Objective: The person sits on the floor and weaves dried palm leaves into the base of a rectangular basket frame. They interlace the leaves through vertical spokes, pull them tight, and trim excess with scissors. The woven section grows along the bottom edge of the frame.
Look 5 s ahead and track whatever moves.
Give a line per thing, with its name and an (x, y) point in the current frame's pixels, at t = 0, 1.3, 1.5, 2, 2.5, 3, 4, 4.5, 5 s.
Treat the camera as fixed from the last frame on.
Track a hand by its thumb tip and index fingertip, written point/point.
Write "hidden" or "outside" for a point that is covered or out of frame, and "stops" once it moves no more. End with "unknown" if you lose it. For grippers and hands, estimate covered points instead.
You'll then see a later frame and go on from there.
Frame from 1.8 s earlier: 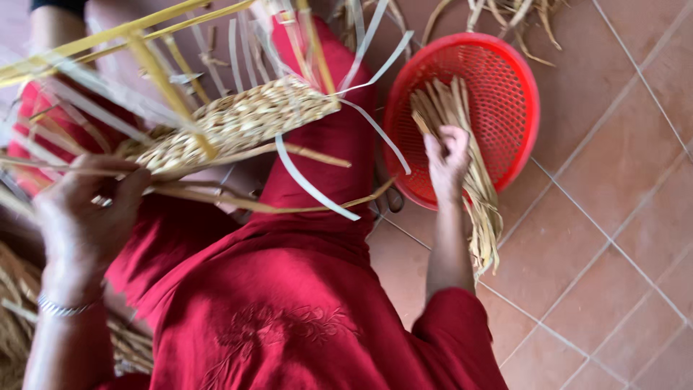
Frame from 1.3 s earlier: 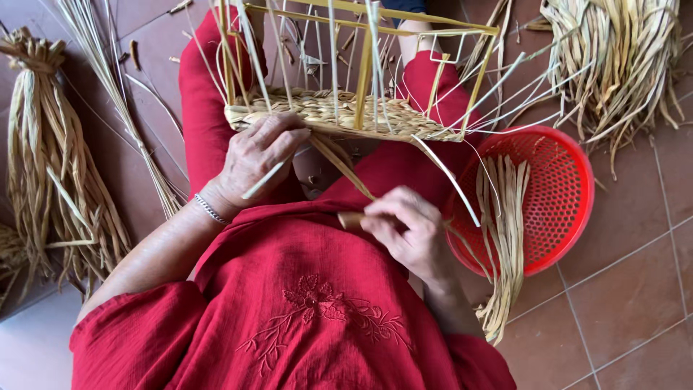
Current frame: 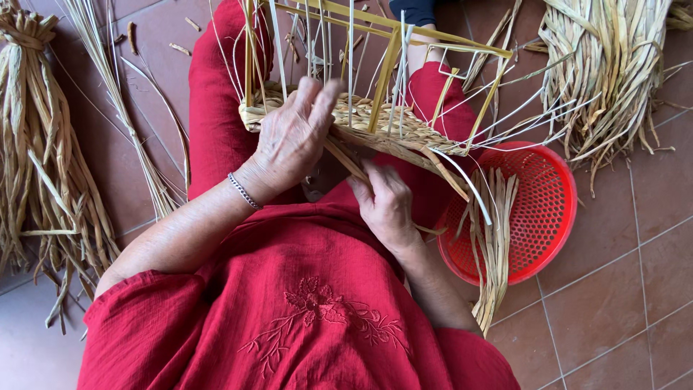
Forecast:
yellow wire basket frame with woven base: (363, 87) (373, 74) (370, 75) (371, 80) (387, 76) (379, 73) (390, 55) (393, 49) (389, 45)
dried palm leaf strand: (374, 190) (403, 110) (395, 167) (465, 181) (482, 212) (428, 196) (450, 204) (538, 76) (553, 105)
left hand: (325, 122)/(337, 87) (338, 116)/(329, 91) (355, 133)/(348, 117) (348, 147)/(358, 132) (355, 140)/(359, 129) (358, 92)/(365, 82) (356, 131)/(386, 104) (378, 105)/(373, 85) (380, 77)/(372, 70)
right hand: (352, 176)/(363, 159) (400, 129)/(378, 126) (343, 183)/(344, 172) (416, 159)/(418, 144) (378, 126)/(397, 136) (460, 171)/(466, 174) (410, 183)/(413, 159) (415, 103)/(424, 62) (405, 77)/(403, 65)

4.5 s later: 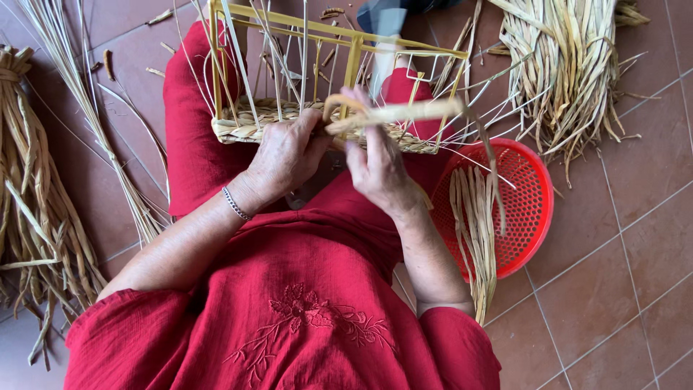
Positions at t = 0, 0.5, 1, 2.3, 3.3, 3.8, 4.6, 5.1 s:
yellow wire basket frame with woven base: (334, 92) (334, 86) (334, 90) (329, 70) (320, 52) (323, 42) stops
dried palm leaf strand: (444, 108) (469, 125) (464, 114) (346, 73) (367, 145) (419, 145) (364, 111) (369, 126)
left hand: (327, 136)/(321, 121) (330, 112)/(322, 107) (338, 140)/(339, 134) (203, 43)/(205, 70) (194, 27)/(198, 48) (231, 48)/(223, 32) (326, 80)/(326, 62) (319, 66)/(316, 50)
right hand: (353, 134)/(354, 104) (351, 109)/(349, 100) (353, 106)/(344, 94) (373, 129)/(364, 111) (399, 162)/(384, 165) (466, 187)/(469, 163) (361, 103)/(356, 77) (343, 105)/(348, 98)

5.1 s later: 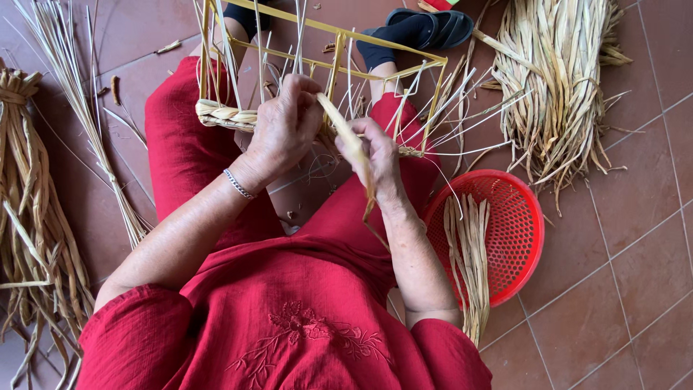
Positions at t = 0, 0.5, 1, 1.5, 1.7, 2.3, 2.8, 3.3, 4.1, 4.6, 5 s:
yellow wire basket frame with woven base: (319, 87) (315, 91) (316, 95) (315, 101) (317, 101) (311, 108) (349, 111) (361, 103) (353, 98) (350, 91) (346, 90)
dried palm leaf strand: (363, 163) (367, 178) (380, 195) (378, 197) (359, 172) (365, 195) (352, 207) (363, 206) (408, 200) hidden hidden
dried palm leaf strand: hidden hidden hidden hidden hidden hidden hidden (474, 285) (539, 240) (391, 166) (409, 201)
left hand: (315, 105)/(313, 91) (347, 143)/(345, 134) (341, 139)/(331, 132) (334, 154)/(337, 142) (325, 165)/(333, 149) (332, 128)/(341, 114) (310, 127)/(309, 110) (318, 127)/(319, 113) (355, 150)/(363, 140) (352, 163)/(363, 152) (349, 167)/(360, 155)
right hand: (338, 140)/(344, 132) (388, 151)/(427, 111) (507, 198)/(501, 188) (465, 215)/(465, 212) (361, 156)/(370, 146) (361, 179)/(373, 186) (444, 230)/(448, 225) (464, 222)/(463, 218) (541, 229)/(547, 231) (390, 144)/(396, 143) (377, 139)/(390, 136)

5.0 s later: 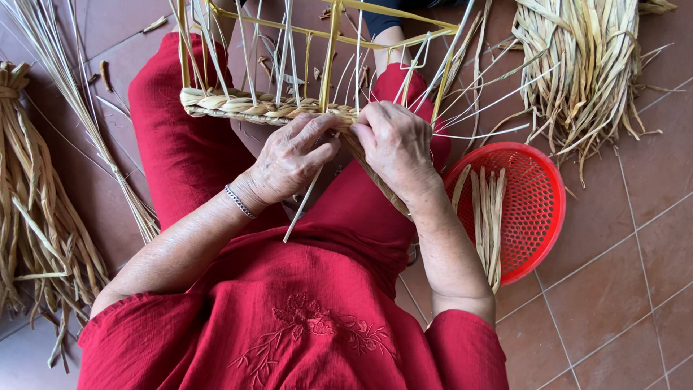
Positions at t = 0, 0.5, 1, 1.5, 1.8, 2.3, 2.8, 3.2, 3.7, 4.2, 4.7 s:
dried palm leaf strand: (390, 193) (391, 195) (396, 180) (396, 170) (404, 204) (404, 182) (440, 202) (483, 240) (483, 229) (477, 235) (477, 242)
left hand: (323, 159)/(332, 146) (322, 157)/(328, 146) (339, 111)/(339, 69) (341, 137)/(353, 122) (352, 138)/(354, 120) (347, 122)/(337, 99) (357, 141)/(370, 121) (358, 139)/(365, 121) (351, 148)/(349, 141) (348, 151)/(344, 145) (357, 110)/(355, 102)
right hand: (354, 126)/(366, 123) (351, 116)/(356, 115) (360, 134)/(364, 125) (382, 175)/(388, 155) (410, 158)/(384, 144) (380, 112)/(378, 90) (375, 165)/(384, 124) (419, 164)/(441, 142) (373, 141)/(407, 103) (381, 130)/(394, 130) (409, 159)/(413, 163)

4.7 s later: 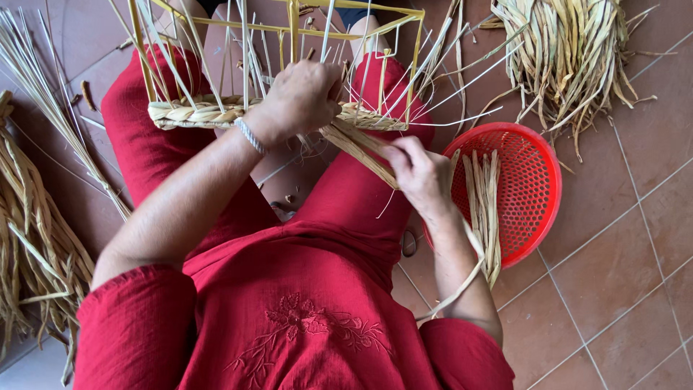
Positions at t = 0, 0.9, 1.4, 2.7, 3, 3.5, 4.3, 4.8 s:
dried palm leaf strand: (466, 225) (438, 217) (403, 194) (342, 162) (526, 178) (531, 219) (436, 173) (418, 166)
left hand: (333, 103)/(330, 96) (332, 125)/(348, 106) (333, 156)/(353, 129) (356, 127)/(340, 106) (348, 148)/(355, 122) (347, 139)/(346, 130) (338, 156)/(347, 146) (334, 160)/(352, 150)
right hand: (390, 148)/(395, 152) (369, 174)/(383, 160) (379, 207)/(381, 170) (339, 183)/(341, 156) (529, 199)/(452, 119) (568, 177)/(539, 157) (381, 139)/(395, 137) (362, 142)/(379, 144)

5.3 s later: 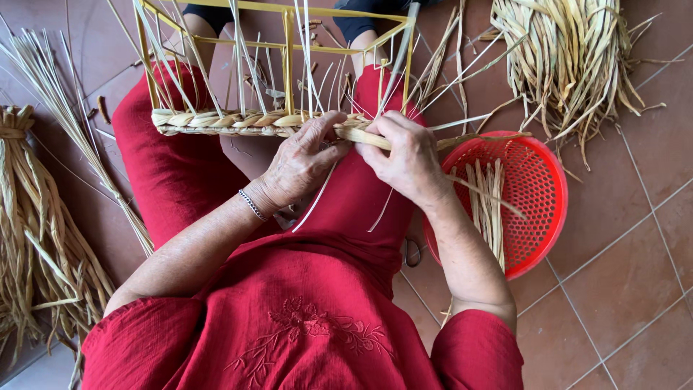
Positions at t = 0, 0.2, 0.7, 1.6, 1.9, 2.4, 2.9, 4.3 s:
dried palm leaf strand: (395, 148) (397, 142) (431, 169) (455, 192) (471, 193) (457, 187) (436, 186) hidden
left hand: (332, 157)/(347, 145) (335, 157)/(348, 145) (341, 137)/(343, 123) (346, 133)/(366, 113) (353, 154)/(369, 120) (353, 137)/(353, 117) (345, 143)/(356, 124) (355, 156)/(353, 150)
right hand: (359, 141)/(369, 136) (361, 142)/(378, 133) (368, 131)/(383, 137) (383, 155)/(386, 142) (375, 151)/(377, 139) (380, 149)/(381, 128) (378, 124)/(378, 109) (381, 126)/(391, 133)

